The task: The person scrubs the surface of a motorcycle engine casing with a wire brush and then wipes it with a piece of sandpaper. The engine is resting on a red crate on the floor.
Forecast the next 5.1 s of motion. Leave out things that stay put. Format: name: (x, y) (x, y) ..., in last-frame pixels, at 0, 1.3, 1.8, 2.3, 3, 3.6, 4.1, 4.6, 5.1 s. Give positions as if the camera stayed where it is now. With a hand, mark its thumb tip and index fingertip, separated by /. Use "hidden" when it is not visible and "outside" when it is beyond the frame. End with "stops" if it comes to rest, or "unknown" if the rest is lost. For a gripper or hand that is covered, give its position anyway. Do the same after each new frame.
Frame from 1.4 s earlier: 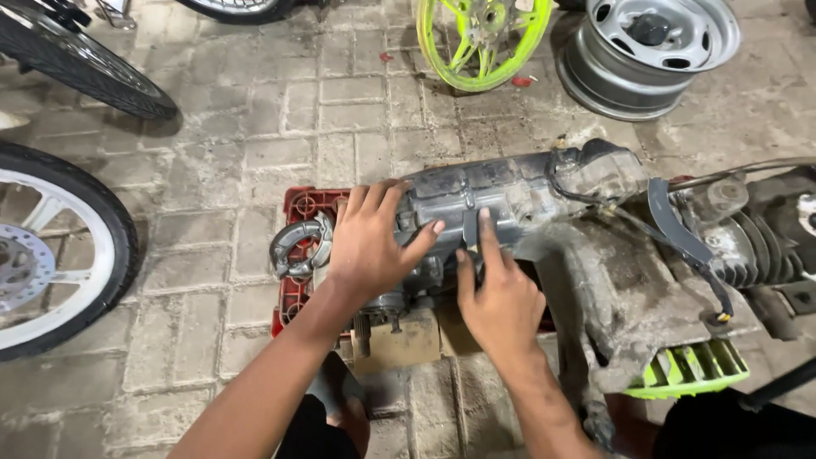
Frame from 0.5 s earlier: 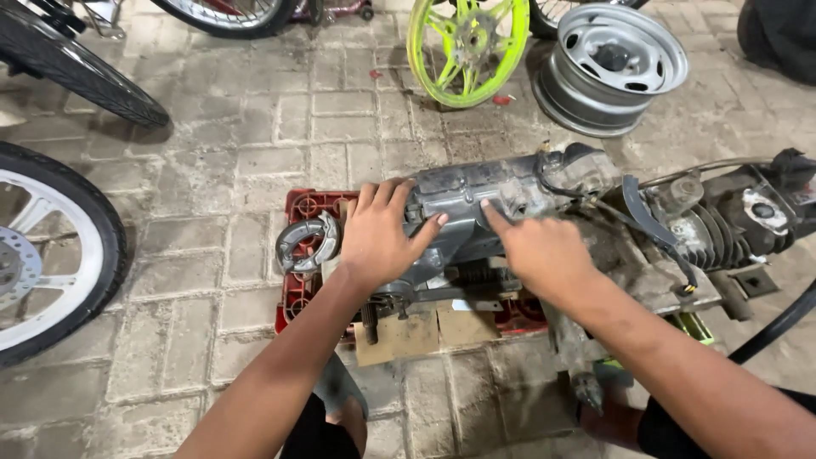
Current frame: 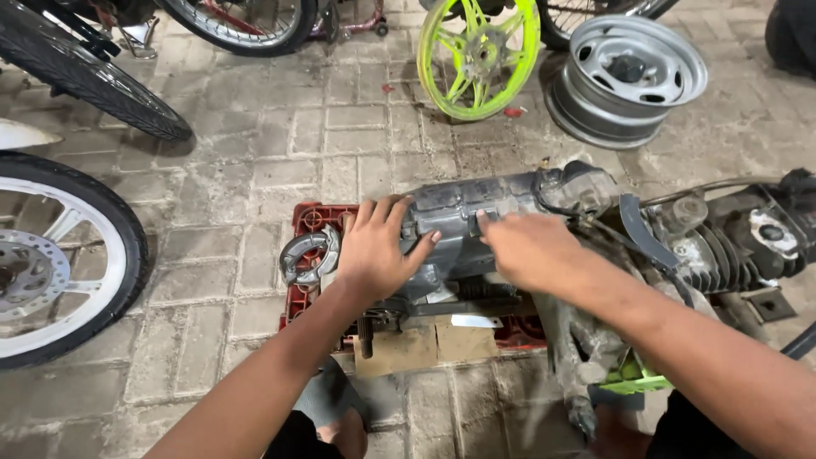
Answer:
small folded gray sandpaper: (477, 224) (487, 236) (482, 233) (477, 228) (482, 239) (483, 226) (484, 240) (470, 335) (449, 349)
left hand: (434, 236)/(409, 200) (434, 239)/(409, 202) (433, 239)/(409, 202) (432, 238)/(408, 202) (432, 238)/(408, 202) (432, 238)/(408, 201) (431, 236)/(407, 201) (437, 240)/(417, 193) (475, 273)/(484, 222)
right hand: (495, 248)/(499, 249) (510, 253)/(497, 239) (504, 247)/(493, 231) (502, 245)/(489, 226) (504, 249)/(492, 227) (504, 242)/(497, 222) (503, 254)/(491, 230) (487, 358)/(464, 342) (448, 367)/(454, 353)

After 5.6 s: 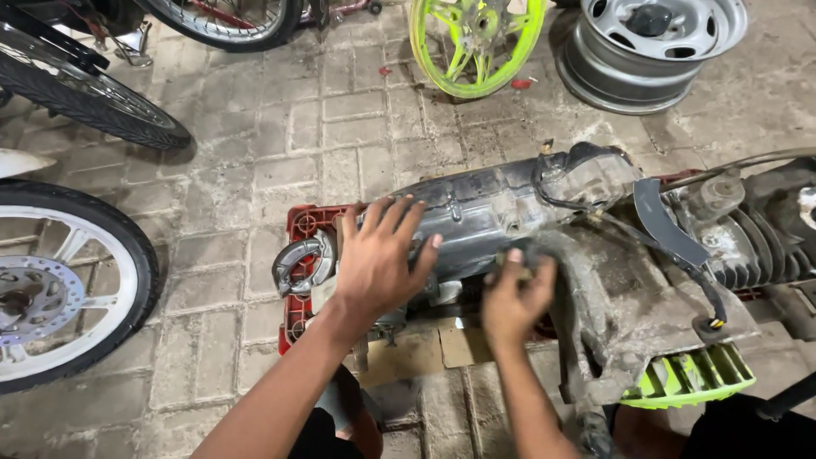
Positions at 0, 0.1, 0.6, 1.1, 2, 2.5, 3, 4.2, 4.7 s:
small folded gray sandpaper: (522, 255) (500, 264) (491, 259) (430, 255) (447, 260) (449, 250) (430, 264) (441, 261) (438, 268)
left hand: (436, 239)/(424, 203) (431, 235)/(419, 204) (394, 210)/(389, 198) (386, 202)/(387, 200) (387, 202)/(384, 207) stops
right hand: (518, 251)/(516, 258) (485, 256)/(489, 265) (472, 251)/(465, 272) (425, 248)/(427, 281) (432, 243)/(425, 264) (434, 247)/(427, 266) (414, 249)/(410, 271) (423, 251)/(415, 287) (432, 262)/(424, 296)

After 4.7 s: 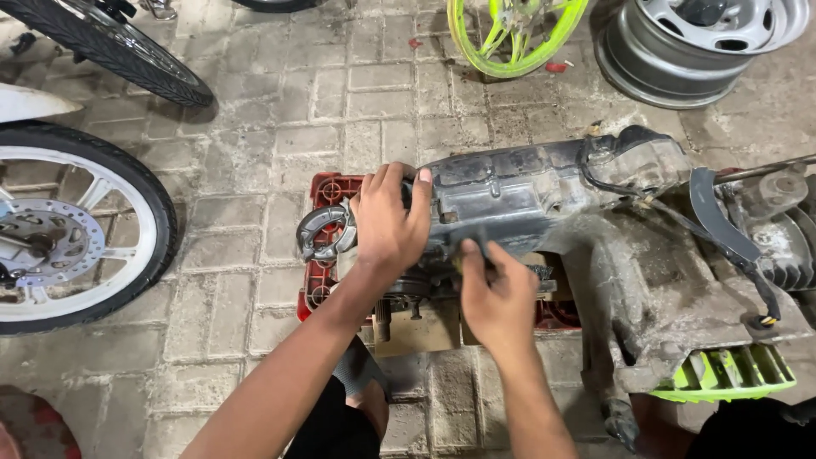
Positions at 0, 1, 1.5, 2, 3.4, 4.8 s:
small folded gray sandpaper: (472, 245) (497, 306) (495, 300) (461, 242) (442, 236) (458, 241)
left hand: (423, 173)/(417, 182) (421, 173)/(418, 181) (419, 183)/(422, 181) (418, 180)/(421, 182) (402, 173)/(416, 183) (403, 171)/(417, 183)
right hand: (467, 238)/(454, 272) (494, 310)/(486, 300) (492, 305)/(483, 300) (450, 244)/(445, 242) (429, 234)/(440, 250) (451, 236)/(459, 255)

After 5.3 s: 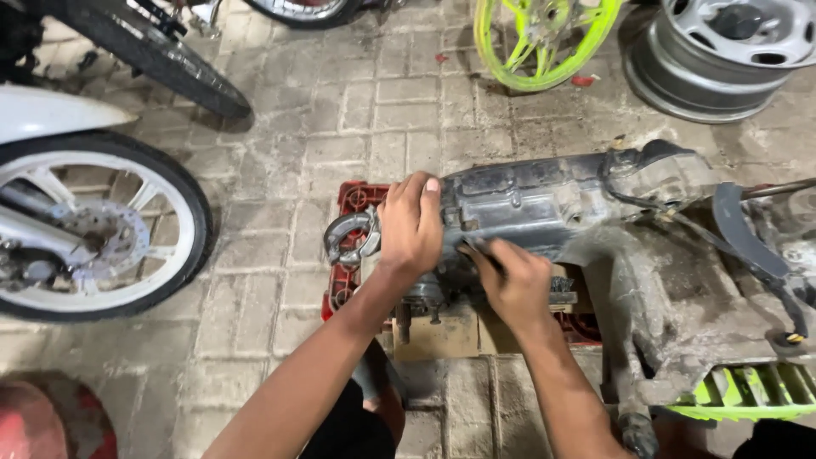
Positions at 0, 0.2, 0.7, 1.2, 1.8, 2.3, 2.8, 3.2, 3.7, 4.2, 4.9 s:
small folded gray sandpaper: (478, 247) (542, 260) (500, 229) (500, 233) (506, 230) (512, 228) (494, 226) (496, 227) (496, 219) (486, 225) (479, 210)
left hand: (433, 181)/(442, 191) (432, 182)/(442, 192) (431, 183)/(440, 191) (434, 184)/(441, 193) (456, 193)/(442, 205) (459, 195)/(439, 209) (452, 187)/(440, 206) stops
right hand: (469, 244)/(478, 258) (524, 242)/(534, 255) (491, 242)/(490, 222) (498, 285)/(489, 221) (488, 259)/(485, 198) (512, 237)/(502, 225) (511, 268)/(488, 212) (514, 264)/(489, 219) (517, 254)/(484, 217) (511, 258)/(488, 226) (495, 236)/(487, 201)

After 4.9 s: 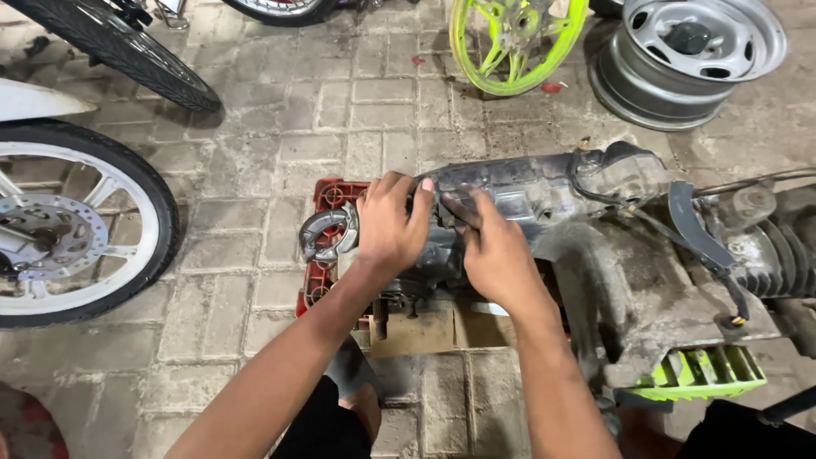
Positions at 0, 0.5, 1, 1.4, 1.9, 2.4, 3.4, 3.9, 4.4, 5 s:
small folded gray sandpaper: (456, 207) (450, 210) (454, 221) (456, 236) (482, 207) (477, 200) (477, 216) (460, 200) (458, 199) (458, 192)
left hand: (430, 184)/(419, 202) (430, 184)/(420, 200) (428, 184)/(420, 200) (427, 182)/(421, 201) (428, 181)/(422, 199) (427, 179)/(421, 198) (461, 209)/(455, 212) (427, 186)/(425, 187) stops
right hand: (472, 232)/(464, 198) (464, 251)/(458, 207) (470, 253)/(462, 207) (466, 262)/(465, 215) (471, 203)/(473, 200) (464, 201)/(466, 199) (475, 219)/(484, 185) (463, 206)/(454, 203) (459, 202)/(453, 201) (455, 196)/(454, 193)

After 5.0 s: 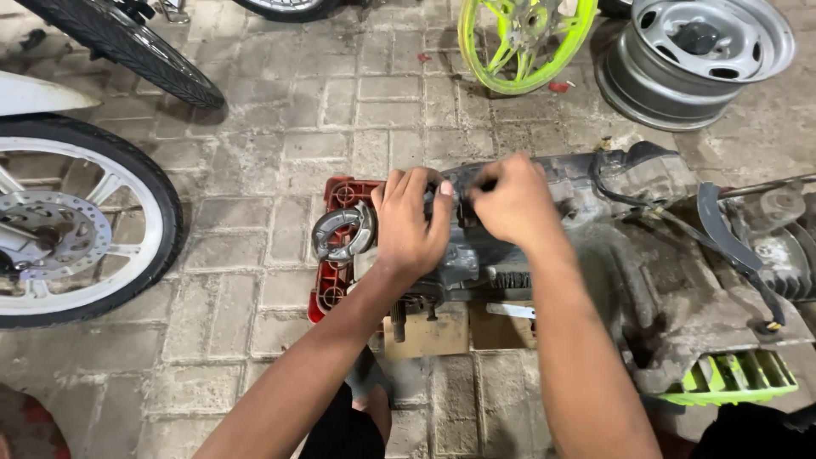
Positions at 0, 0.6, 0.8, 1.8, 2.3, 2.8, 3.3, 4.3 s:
small folded gray sandpaper: (478, 191) (476, 183) (532, 233) (559, 268) (540, 265) (511, 273) (543, 275) (513, 275)
right hand: (475, 195)/(473, 192) (470, 185)/(473, 183) (510, 221)/(517, 224) (544, 245)/(554, 250) (535, 247)/(537, 253) (516, 253)/(514, 263) (527, 252)/(528, 262) (501, 260)/(510, 273)

